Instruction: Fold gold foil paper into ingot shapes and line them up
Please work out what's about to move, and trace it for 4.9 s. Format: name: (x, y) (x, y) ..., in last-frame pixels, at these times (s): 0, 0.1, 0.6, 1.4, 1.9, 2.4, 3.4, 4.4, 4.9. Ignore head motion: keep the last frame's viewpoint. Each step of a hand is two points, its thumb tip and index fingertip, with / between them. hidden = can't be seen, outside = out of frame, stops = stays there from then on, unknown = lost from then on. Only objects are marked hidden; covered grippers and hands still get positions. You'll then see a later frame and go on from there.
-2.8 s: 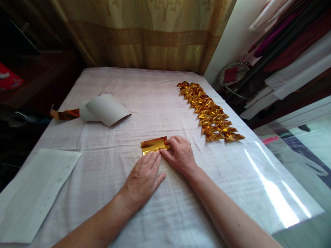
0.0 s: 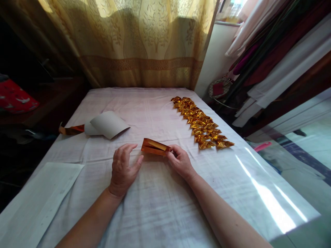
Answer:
small gold foil paper sheet: (156, 148) (156, 147) (154, 151) (156, 149) (152, 156) (152, 153) stops
left hand: (140, 155)/(137, 146) (147, 162)/(150, 155) (156, 167)/(153, 153) (144, 156)/(145, 154) (141, 163)/(147, 162) (146, 165)/(146, 165) (146, 159)/(142, 164) (158, 174)/(159, 161) (147, 175)/(149, 166)
right hand: (167, 151)/(167, 153) (168, 150)/(168, 153) (160, 161)/(155, 159) (166, 154)/(169, 139) (166, 156)/(161, 157) (163, 160)/(161, 160) (161, 153)/(165, 157) (162, 153)/(164, 151) (163, 154)/(160, 152)

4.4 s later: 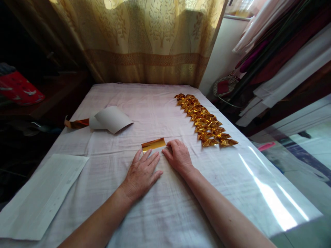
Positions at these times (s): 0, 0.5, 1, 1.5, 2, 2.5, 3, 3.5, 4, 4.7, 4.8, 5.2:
small gold foil paper sheet: (154, 147) (154, 148) (155, 148) (155, 149) (156, 149) (156, 151) (154, 150) (158, 150) (157, 159) (151, 155) (151, 155) (151, 159)
left hand: (161, 170)/(162, 157) (150, 170)/(152, 161) (150, 169)/(151, 160) (146, 166)/(149, 161) (145, 166)/(145, 150) (144, 165)/(147, 156) (144, 164)/(144, 152) (141, 164)/(141, 147) (142, 165)/(148, 158) (149, 171)/(148, 155) (148, 170)/(148, 156) (147, 168)/(147, 161)
right hand: (165, 149)/(167, 147) (166, 150)/(163, 147) (168, 165)/(165, 150) (165, 156)/(161, 142) (164, 157)/(162, 150) (163, 158)/(162, 149) (163, 156)/(163, 157) (166, 153)/(166, 139) (164, 154)/(163, 139) (168, 160)/(156, 149) (167, 160)/(155, 154) (159, 166)/(156, 160)

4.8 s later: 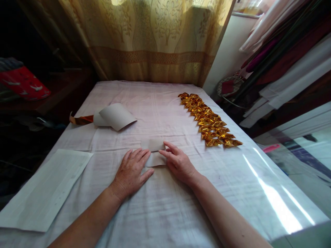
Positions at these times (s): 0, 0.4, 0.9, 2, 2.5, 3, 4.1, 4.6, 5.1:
left hand: (151, 168)/(151, 154) (150, 166)/(150, 158) (145, 156)/(147, 150) (160, 175)/(159, 158) (159, 174)/(159, 158) (159, 174)/(159, 158) (151, 174)/(153, 160) (140, 176)/(143, 161) (140, 174)/(143, 160)
right hand: (170, 158)/(159, 152) (163, 164)/(159, 158) (161, 152)/(160, 154) (162, 150)/(161, 153) (162, 150)/(161, 150) (159, 153)/(161, 153) (163, 154)/(160, 152) (164, 153)/(161, 153) (143, 177)/(143, 156)

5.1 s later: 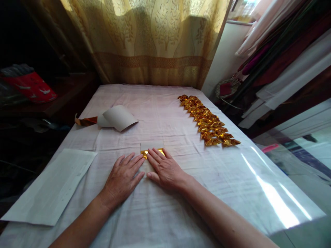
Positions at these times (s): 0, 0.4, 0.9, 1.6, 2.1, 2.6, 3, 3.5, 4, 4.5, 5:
left hand: (142, 172)/(144, 159) (142, 170)/(145, 160) (161, 172)/(161, 156) (148, 161)/(152, 158) (150, 154)/(150, 153) (148, 151)/(147, 153) (150, 151)/(147, 153) (148, 151)/(146, 152) (148, 151)/(146, 152) (142, 152)/(142, 154) (144, 157)/(149, 152)
right hand: (145, 174)/(145, 155) (161, 172)/(159, 154) (160, 172)/(159, 153) (163, 152)/(161, 148) (153, 155)/(150, 153) (155, 150)/(153, 153) (155, 149)/(156, 153) (156, 150)/(155, 152) stops

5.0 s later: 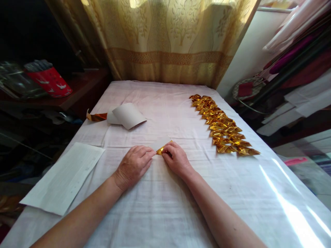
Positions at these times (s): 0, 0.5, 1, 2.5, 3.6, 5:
small gold foil paper sheet: (160, 149) (163, 147) (165, 151) (159, 161) stops
left hand: (149, 159)/(155, 154) (156, 164)/(160, 154) (159, 159)/(158, 156) (159, 163)/(153, 162) stops
right hand: (164, 153)/(161, 155) (163, 158)/(159, 154) (173, 154)/(166, 151) (166, 160)/(166, 162) (166, 159)/(166, 161) (168, 164)/(160, 159)

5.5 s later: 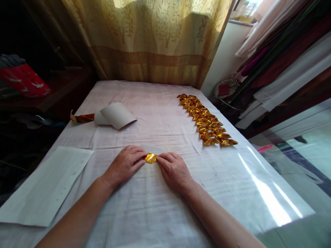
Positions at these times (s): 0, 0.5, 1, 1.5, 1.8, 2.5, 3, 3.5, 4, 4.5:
left hand: (146, 160)/(149, 156) (146, 160)/(147, 158) (147, 162)/(147, 162) (147, 159)/(145, 162) (145, 157)/(146, 156) (146, 158)/(146, 157) (146, 157)/(146, 157) (151, 171)/(154, 156) (147, 163)/(147, 160) (153, 155)/(158, 152)
right hand: (161, 163)/(153, 160) (155, 167)/(155, 159) (159, 161)/(156, 159) (159, 155)/(160, 160) (159, 155)/(160, 154) (156, 158)/(152, 149) (160, 166)/(159, 152) (158, 168)/(159, 151) (159, 165)/(159, 152) (161, 166)/(157, 156)

